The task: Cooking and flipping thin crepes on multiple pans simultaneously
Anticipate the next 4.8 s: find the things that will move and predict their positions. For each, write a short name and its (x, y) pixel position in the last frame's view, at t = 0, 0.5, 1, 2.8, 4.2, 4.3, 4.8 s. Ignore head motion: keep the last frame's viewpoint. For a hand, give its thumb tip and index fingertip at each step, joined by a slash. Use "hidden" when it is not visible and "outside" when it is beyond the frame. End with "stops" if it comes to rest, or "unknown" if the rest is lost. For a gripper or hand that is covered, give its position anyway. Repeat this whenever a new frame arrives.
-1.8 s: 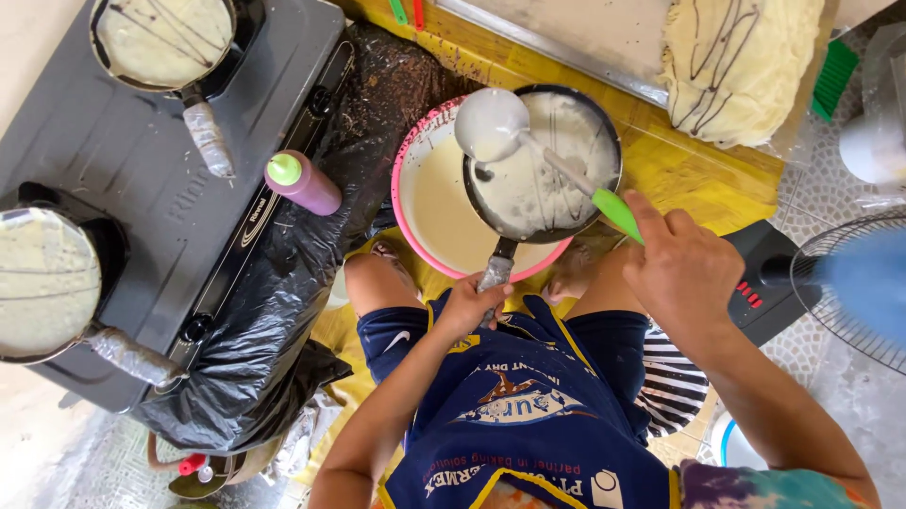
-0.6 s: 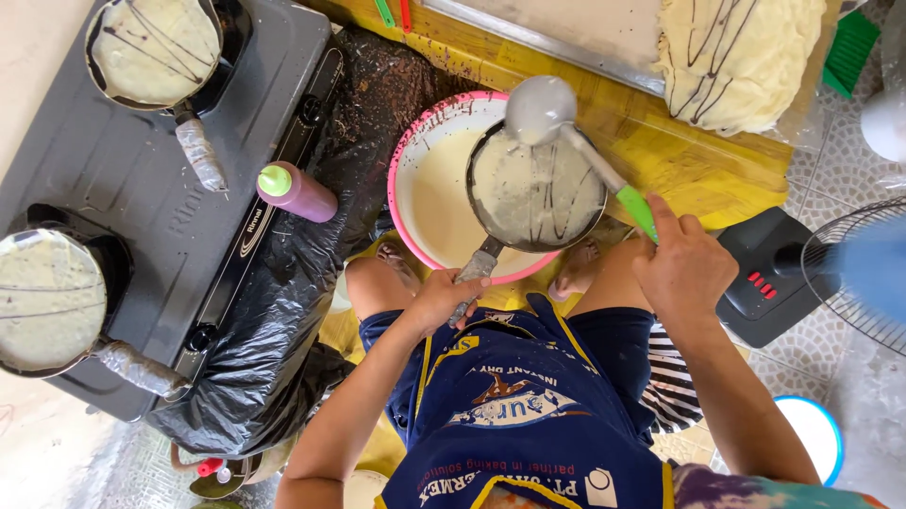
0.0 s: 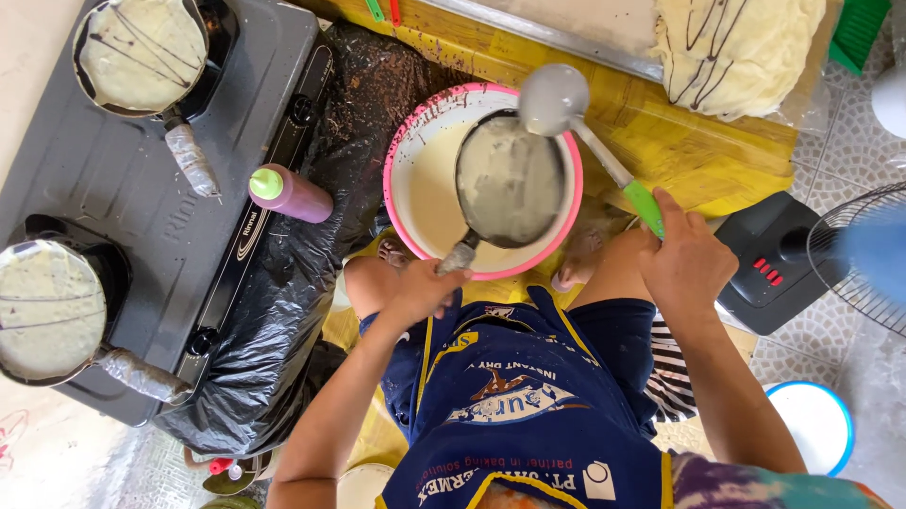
small black crepe pan with wrapped handle: (511, 181) (475, 167) (472, 178) hidden (84, 307) stops
small black crepe pan with wrapped handle: (47, 311) (47, 311) (47, 311) outside (328, 168) (345, 168) (374, 171)
metal ladle with green handle: (597, 147) (541, 250) (553, 247) stops
thin crepe with chocolate lines: (47, 311) (47, 311) (47, 311) hidden outside outside outside
left hand: (472, 273)/(454, 285) (429, 265)/(399, 277) (440, 261)/(424, 268) (331, 249)/(310, 262) (419, 291)/(416, 288) (428, 290)/(425, 288) (455, 290)/(448, 288)
right hand: (650, 229)/(659, 195) (563, 267)/(566, 269) (415, 272)/(396, 252) (740, 139)/(794, 85) (703, 74)/(697, 58) (714, 72)/(703, 65) (708, 53)/(705, 41)

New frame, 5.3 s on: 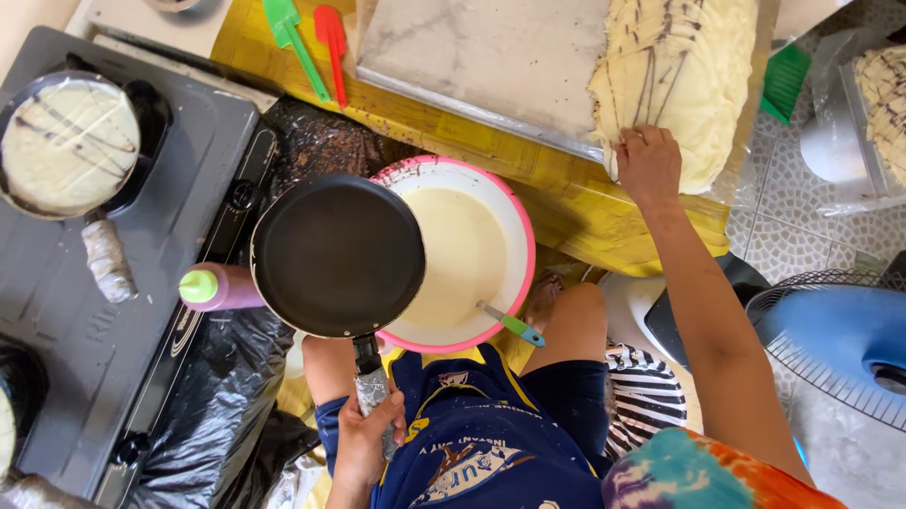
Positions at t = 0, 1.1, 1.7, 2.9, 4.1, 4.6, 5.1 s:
small black crepe pan with wrapped handle: (338, 256) (333, 320) (424, 303) (373, 292) (353, 265) (389, 233) (443, 286)
metal ladle with green handle: (503, 318) (503, 318) (503, 318) (494, 313) (408, 292) (408, 336) (471, 285)
purple squeeze bottle with green cap: (222, 287) (379, 351) (490, 349) (225, 287) stops
thin crepe with chocolate lines: (648, 82) (640, 140) stops
left hand: (398, 395)/(395, 392) (358, 427)/(361, 440) (420, 407)/(419, 421) (375, 399)/(359, 423) (344, 358)/(362, 376) (397, 339)/(412, 354) (418, 369)/(410, 385)
right hand: (614, 143)/(622, 131) (396, 375)/(389, 317) (485, 373)/(498, 308) (524, 317)/(530, 311) (518, 309)/(495, 285) (528, 352)/(504, 325) (542, 327)/(540, 294)

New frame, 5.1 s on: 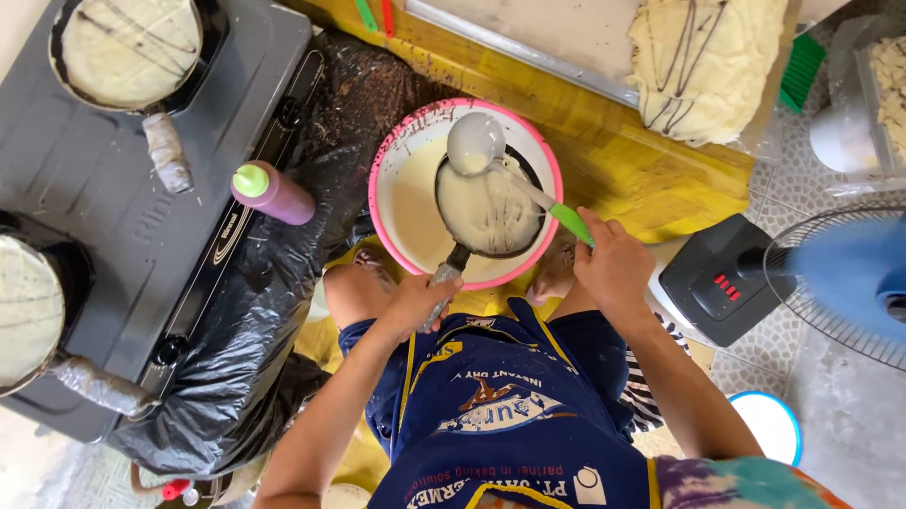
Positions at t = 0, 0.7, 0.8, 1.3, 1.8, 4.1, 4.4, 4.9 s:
small black crepe pan with wrapped handle: (20, 314) (20, 314) (20, 314) (20, 314) (20, 314) (721, 34) (553, 22) (157, 308)
small black crepe pan with wrapped handle: (490, 201) (506, 180) (488, 180) (468, 193) (461, 190) (8, 316) stops
metal ladle with green handle: (527, 187) (519, 190) (532, 178) (519, 261) hidden (536, 274) stops
left hand: (461, 279)/(451, 297) (474, 292)/(473, 307) (455, 283)/(453, 295) (390, 286)/(389, 294) (396, 287)/(397, 288) unknown
right hand: (584, 243)/(584, 212) (582, 244)/(585, 212) (584, 238)/(592, 208) (533, 294)/(542, 272) (472, 285)/(467, 262) (730, 161)/(762, 118) (586, 176)/(569, 196) (299, 234)/(322, 164)

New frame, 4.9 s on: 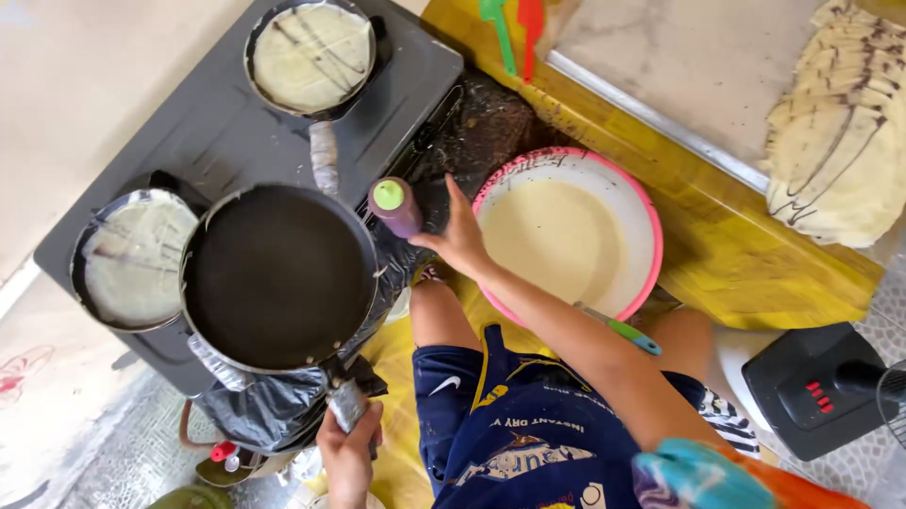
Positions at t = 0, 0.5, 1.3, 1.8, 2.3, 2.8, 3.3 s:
small black crepe pan with wrapped handle: (279, 279) (420, 272) (605, 272) (339, 239) (345, 258) (502, 206) (518, 237)
metal ladle with green handle: (614, 325) (614, 325) (614, 325) (618, 313) (621, 300) (625, 287) (661, 304)
purple squeeze bottle with green cap: (398, 208) (555, 198) (690, 329) (491, 192) (444, 199) (399, 205) (399, 205)
left hand: (379, 402)/(372, 406) (441, 385)/(430, 407) (555, 365)/(542, 380) (406, 373)/(400, 378) (400, 377)/(395, 383) (473, 341)/(455, 336) (489, 321)/(476, 341)
right hand: (411, 239)/(446, 179) (530, 214)/(550, 169) (666, 346)/(702, 308) (472, 219)/(499, 166) (514, 269)/(513, 259) (658, 302)/(658, 302) (714, 336)/(717, 318)

